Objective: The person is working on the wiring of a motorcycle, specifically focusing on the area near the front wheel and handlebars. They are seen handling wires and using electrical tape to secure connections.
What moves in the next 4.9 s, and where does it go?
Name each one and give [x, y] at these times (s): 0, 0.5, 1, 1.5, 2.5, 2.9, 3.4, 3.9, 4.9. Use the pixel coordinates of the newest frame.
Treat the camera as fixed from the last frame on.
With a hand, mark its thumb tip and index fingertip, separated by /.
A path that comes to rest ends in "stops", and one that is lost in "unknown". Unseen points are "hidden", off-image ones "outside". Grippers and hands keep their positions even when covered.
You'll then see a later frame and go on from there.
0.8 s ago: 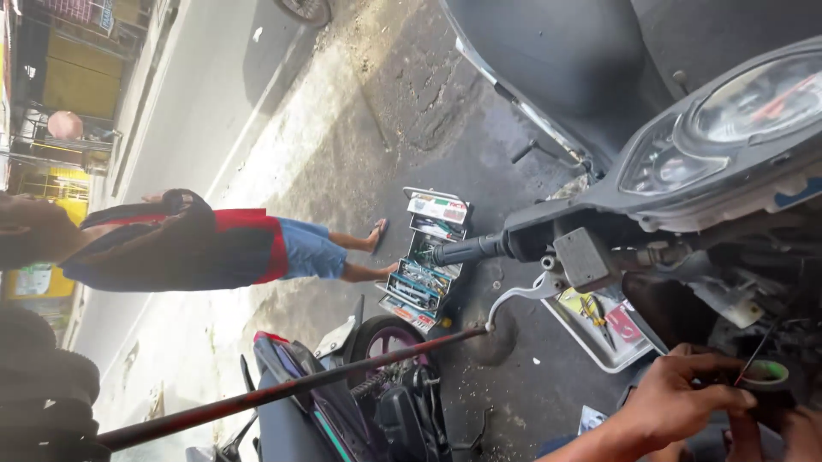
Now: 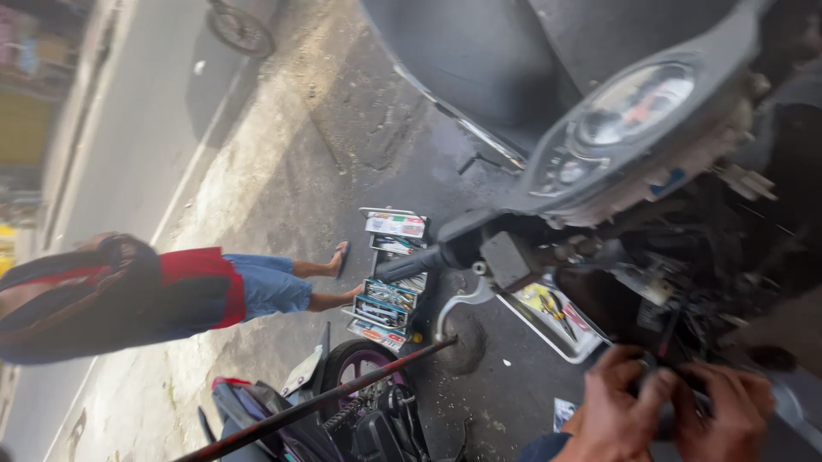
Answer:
black electrical tape roll: [658, 391] [655, 363] [694, 354] [646, 369] [693, 361] [644, 370] [640, 346] [688, 353] [643, 360]
thin black and red wire: [667, 339] [662, 329] [662, 328] [655, 328] [663, 323] [661, 326] [662, 325] [669, 319] [669, 325]
left hand: [667, 372]/[653, 386] [652, 372]/[674, 358] [692, 374]/[692, 353] [651, 381]/[644, 382] [697, 391]/[690, 354] [641, 391]/[633, 350] [651, 366]/[644, 353] [712, 388]/[666, 324] [675, 381]/[654, 337]
right hand: [676, 370]/[682, 368] [677, 376]/[677, 379] [675, 377]/[680, 365] [674, 376]/[677, 366] [682, 384]/[684, 371] [677, 376]/[678, 374] [673, 377]/[672, 372] [684, 377]/[682, 386] [673, 373]/[668, 368]

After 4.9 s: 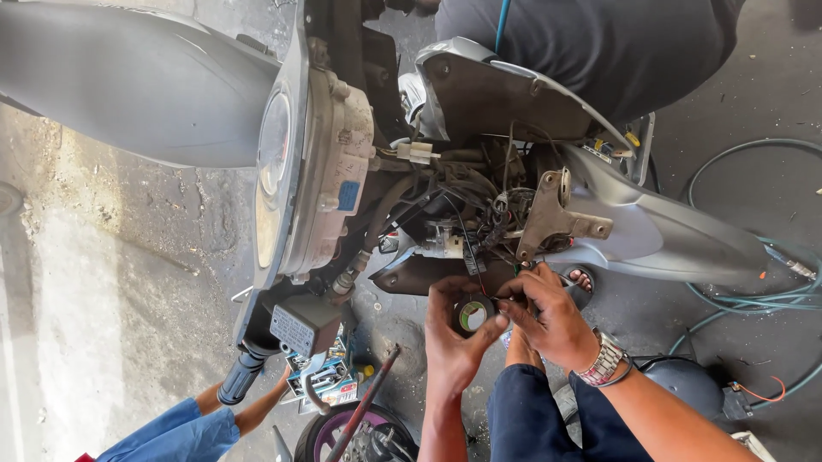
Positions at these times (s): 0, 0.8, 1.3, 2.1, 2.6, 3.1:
black electrical tape roll: [473, 314] [483, 277] [495, 289] [482, 287] hidden hidden
thin black and red wire: [477, 269] [478, 267] [467, 266] [468, 253] hidden hidden
left hand: [499, 317]/[471, 288] [484, 300]/[465, 291] [504, 319]/[480, 278] [487, 306]/[491, 290] [491, 304]/[482, 295] [481, 293]/[477, 296]
right hand: [501, 306]/[500, 301] [502, 306]/[502, 306] [497, 313]/[503, 309] [504, 306]/[505, 298] [509, 304]/[517, 296] [484, 313]/[463, 315]

